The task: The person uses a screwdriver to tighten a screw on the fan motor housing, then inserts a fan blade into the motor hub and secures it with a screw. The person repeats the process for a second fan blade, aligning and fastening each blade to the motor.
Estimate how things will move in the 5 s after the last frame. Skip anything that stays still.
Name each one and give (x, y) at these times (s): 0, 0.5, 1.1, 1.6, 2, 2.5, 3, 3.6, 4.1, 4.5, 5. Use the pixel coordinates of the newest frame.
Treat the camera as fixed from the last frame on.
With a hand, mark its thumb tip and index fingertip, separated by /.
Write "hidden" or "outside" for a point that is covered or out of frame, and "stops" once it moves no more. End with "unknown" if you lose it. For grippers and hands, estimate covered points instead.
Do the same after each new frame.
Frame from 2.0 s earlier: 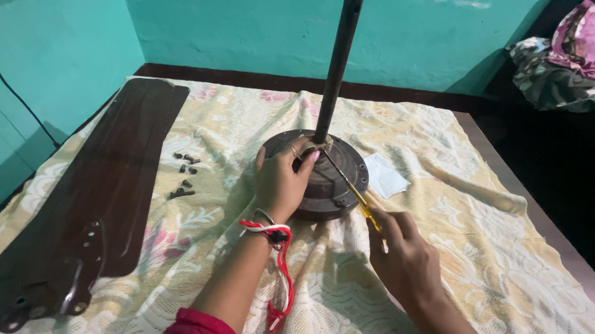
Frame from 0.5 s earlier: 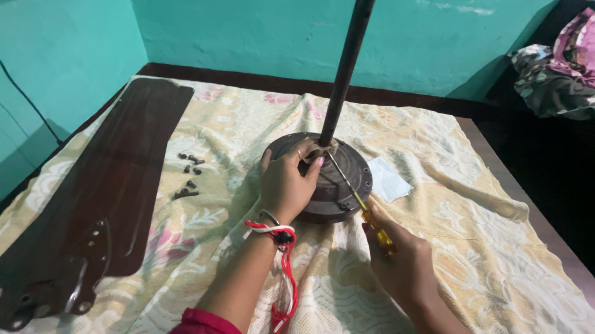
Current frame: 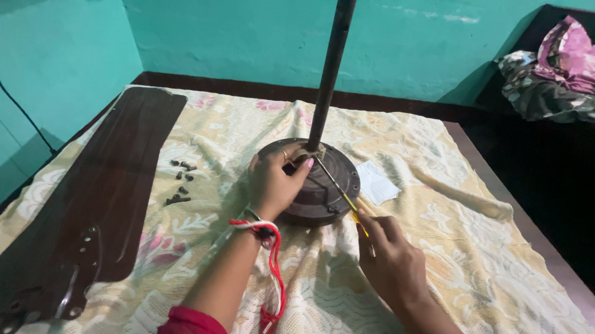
right hand: (360, 233)/(360, 213) (358, 237)/(357, 211) (354, 232)/(358, 216) (350, 231)/(351, 216) (353, 228)/(354, 210) (349, 232)/(345, 204) (346, 228)/(344, 202) (356, 235)/(360, 213) (351, 226)/(359, 211) (362, 225)/(361, 203) (358, 228)/(361, 210)

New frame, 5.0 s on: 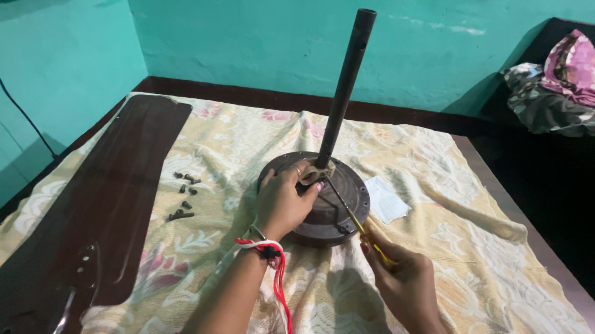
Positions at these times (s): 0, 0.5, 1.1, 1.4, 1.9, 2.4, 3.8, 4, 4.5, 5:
yellow-handled screwdriver: (357, 223) (358, 226) (359, 228) (358, 227) (356, 230) (358, 231) (354, 254) (354, 262) (339, 267) (339, 267)
left hand: (319, 186)/(313, 164) (319, 186)/(312, 162) (317, 185)/(310, 163) (318, 185)/(309, 162) (316, 186)/(311, 162) (319, 186)/(311, 162) (316, 174)/(312, 165) (315, 174)/(312, 168) (316, 179)/(302, 159) (313, 183)/(307, 161)
right hand: (367, 251)/(370, 231) (367, 259)/(370, 231) (367, 257)/(370, 236) (365, 258)/(368, 234) (362, 258)/(364, 232) (362, 259)/(365, 236) (376, 271)/(368, 251) (379, 270)/(370, 256) (376, 246)/(405, 211) (347, 212)/(361, 179)

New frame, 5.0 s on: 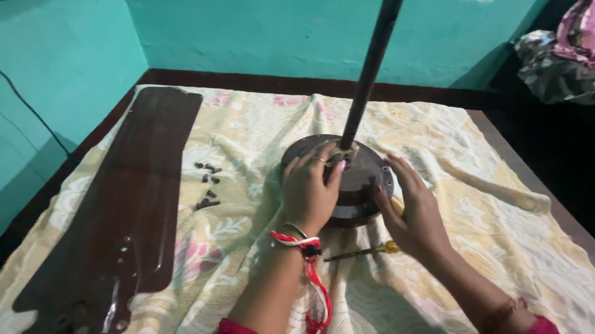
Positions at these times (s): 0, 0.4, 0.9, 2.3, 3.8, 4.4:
left hand: (341, 164)/(333, 142) (344, 166)/(332, 144) (342, 158)/(339, 144) (304, 151)/(290, 144) (287, 161)/(292, 157) (324, 151)/(329, 123)
right hand: (376, 191)/(388, 158) (359, 133)/(359, 116) (359, 73)/(361, 94) (338, 124)/(373, 95) (224, 191)/(215, 190) (334, 155)/(331, 138)

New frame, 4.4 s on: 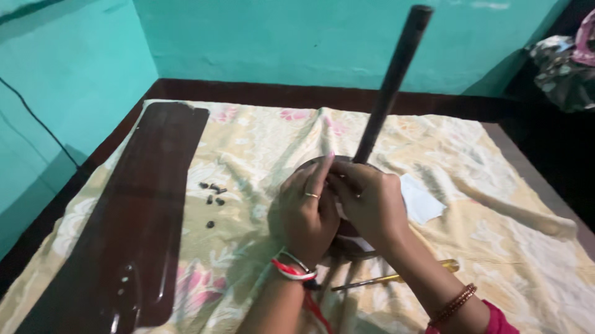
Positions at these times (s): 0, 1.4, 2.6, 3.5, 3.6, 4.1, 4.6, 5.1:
long dark bolt: hidden (365, 183) (355, 160) (350, 166) (351, 167) (363, 165) (375, 164) (377, 161)
small dark nut: (210, 224) (210, 224) (210, 224) hidden hidden hidden (376, 165) hidden
left hand: (325, 182)/(329, 153) (336, 166)/(329, 160) (357, 177)/(350, 156) (356, 174)/(349, 167) (356, 173)/(351, 164) (366, 181)/(352, 175) (360, 173)/(350, 161) (359, 173)/(349, 163)
right hand: (336, 182)/(333, 165) (381, 164)/(373, 157) (252, 204)/(238, 194) (219, 228)/(209, 235) (221, 232)/(214, 237) (316, 187)/(314, 176) (383, 168)/(382, 156) (377, 168)/(375, 155)

